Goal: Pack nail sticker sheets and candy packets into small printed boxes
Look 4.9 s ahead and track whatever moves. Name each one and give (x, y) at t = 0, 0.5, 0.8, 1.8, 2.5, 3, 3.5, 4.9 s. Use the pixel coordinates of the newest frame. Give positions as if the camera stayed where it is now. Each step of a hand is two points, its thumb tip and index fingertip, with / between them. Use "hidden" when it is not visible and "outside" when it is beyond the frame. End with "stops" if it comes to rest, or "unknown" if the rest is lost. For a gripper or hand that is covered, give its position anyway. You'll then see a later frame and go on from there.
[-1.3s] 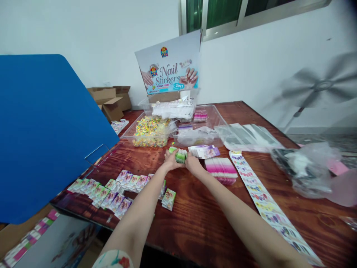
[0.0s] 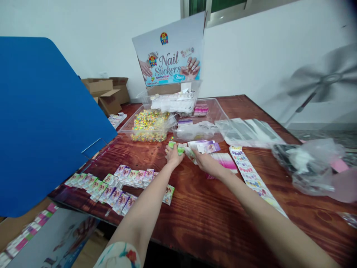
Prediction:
small stack of flat green boxes: (190, 153) (187, 144) (180, 138) (218, 203) (220, 205) (221, 215) hidden (217, 216)
small green printed box: hidden hidden hidden hidden hidden hidden (209, 206) (214, 218)
left hand: (184, 153)/(178, 145) (184, 154)/(178, 145) (181, 154)/(176, 146) (180, 151)/(175, 143) (169, 156)/(175, 146) (216, 211)/(207, 194) (196, 202)/(194, 195) (219, 220)/(216, 217)
right hand: (197, 158)/(191, 150) (193, 151)/(191, 148) (186, 146)/(186, 144) (222, 195)/(218, 194) (223, 195)/(219, 194) (223, 195)/(215, 194) (216, 211)/(215, 208) (218, 214)/(219, 218)

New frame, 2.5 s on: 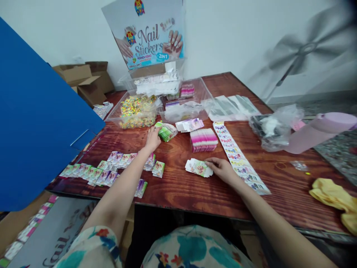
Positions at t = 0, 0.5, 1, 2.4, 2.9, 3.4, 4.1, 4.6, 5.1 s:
small stack of flat green boxes: (199, 167) (197, 171) hidden (190, 169) stops
small green printed box: hidden hidden (192, 171) (193, 178) (187, 175) (187, 181) (190, 186) (187, 189) (186, 191)
left hand: (158, 137)/(163, 127) (197, 173)/(191, 163) (181, 169)/(181, 165) (200, 180)/(198, 178) (200, 182)/(194, 181) (204, 189)/(195, 178) (190, 182)/(192, 176) (185, 179)/(185, 174) (184, 179)/(186, 174)
right hand: (205, 162)/(203, 163) (203, 161)/(198, 163) (198, 174)/(197, 172) (198, 174)/(199, 177) (194, 171)/(193, 170) (192, 178)/(192, 176) (193, 177)/(193, 174) (191, 181)/(189, 177) (192, 183)/(187, 180)

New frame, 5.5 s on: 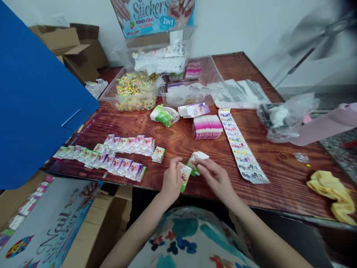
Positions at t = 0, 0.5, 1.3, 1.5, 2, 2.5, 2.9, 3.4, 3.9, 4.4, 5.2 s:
small green printed box: (184, 177) (180, 175) (172, 171) stops
small green printed box: hidden hidden (199, 167) (198, 167) (197, 172) (197, 175) (194, 178) (194, 179) (194, 182) (192, 184) (186, 184)
left hand: (177, 164)/(180, 159) (182, 166)/(182, 159) (195, 169)/(197, 162) (192, 169)/(194, 161) (211, 180)/(204, 169) (203, 173)/(200, 164) (191, 166)/(193, 163) (189, 167)/(190, 163) (190, 169)/(191, 165) (189, 170)/(189, 166) (182, 171)/(188, 172)
right hand: (197, 167)/(191, 159) (193, 162)/(198, 156) (200, 167)/(204, 169) (199, 166)/(200, 172) (203, 168)/(198, 162) (203, 167)/(203, 164) (201, 168)/(198, 168) (198, 172)/(194, 167) (200, 175)/(192, 172) (200, 180)/(190, 173) (192, 179)/(187, 179)

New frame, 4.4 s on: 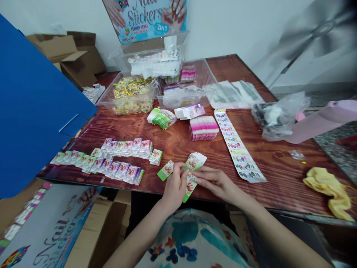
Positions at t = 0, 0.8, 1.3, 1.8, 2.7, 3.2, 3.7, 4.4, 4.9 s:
small green printed box: (189, 185) (183, 187) (173, 176) (166, 168) stops
small green printed box: hidden hidden hidden (191, 177) (197, 175) (194, 183) (196, 183) (191, 186) (188, 184)
left hand: (186, 172)/(186, 168) (179, 173)/(185, 174) (168, 164)/(170, 158) (197, 179)/(197, 168) (208, 184)/(197, 167) (187, 171)/(188, 170) (191, 174)/(191, 170) (186, 173)/(187, 169) (183, 172)/(188, 168)
right hand: (197, 181)/(186, 175) (189, 181)/(184, 181) (190, 160)/(196, 159) (201, 169)/(200, 170) (199, 175)/(199, 170) (198, 175)/(194, 173) (198, 176)/(195, 172) (196, 182)/(189, 173) (194, 180)/(191, 176)

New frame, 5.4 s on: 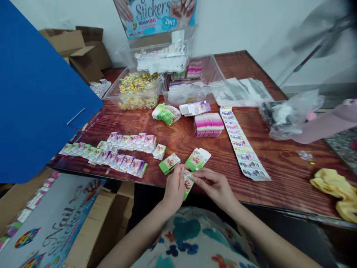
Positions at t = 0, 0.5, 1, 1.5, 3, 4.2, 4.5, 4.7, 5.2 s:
small green printed box: (187, 184) (183, 170) hidden hidden (178, 174) stops
small green printed box: hidden hidden (206, 173) (206, 172) (196, 184) (182, 182) (174, 161) (174, 160) (175, 163)
left hand: (183, 170)/(188, 170) (182, 171)/(185, 163) (208, 178)/(205, 172) unknown
right hand: (194, 177)/(190, 177) (195, 157)/(198, 154) (204, 170)/(203, 166) (199, 174)/(200, 164) (199, 177)/(195, 173) (190, 173)/(185, 167) (192, 151)/(199, 147) stops

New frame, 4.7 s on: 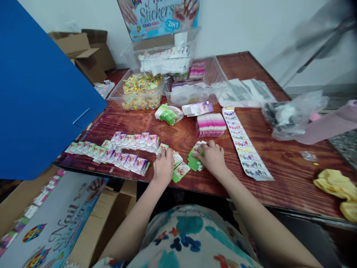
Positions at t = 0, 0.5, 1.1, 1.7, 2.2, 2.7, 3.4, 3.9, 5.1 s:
small stack of flat green boxes: (197, 156) (197, 156) (205, 158) (205, 150) stops
small green printed box: hidden hidden (205, 148) (210, 162) (208, 154) (210, 165) (206, 171) (202, 178) (192, 190)
left hand: (171, 154)/(171, 154) (174, 154)/(173, 153) (202, 154)/(202, 145) (214, 169)/(217, 167) (216, 164)/(211, 159) (220, 166)/(210, 154) (202, 159)/(201, 156) (199, 166)/(201, 160) (185, 176)/(188, 174)
right hand: (193, 152)/(201, 148) (194, 153)/(201, 146) (206, 145)/(208, 150) (214, 163)/(217, 164) (220, 159)/(217, 155) (215, 160)/(211, 155) (210, 162)/(208, 159) (209, 174)/(202, 170) (195, 182)/(193, 181)

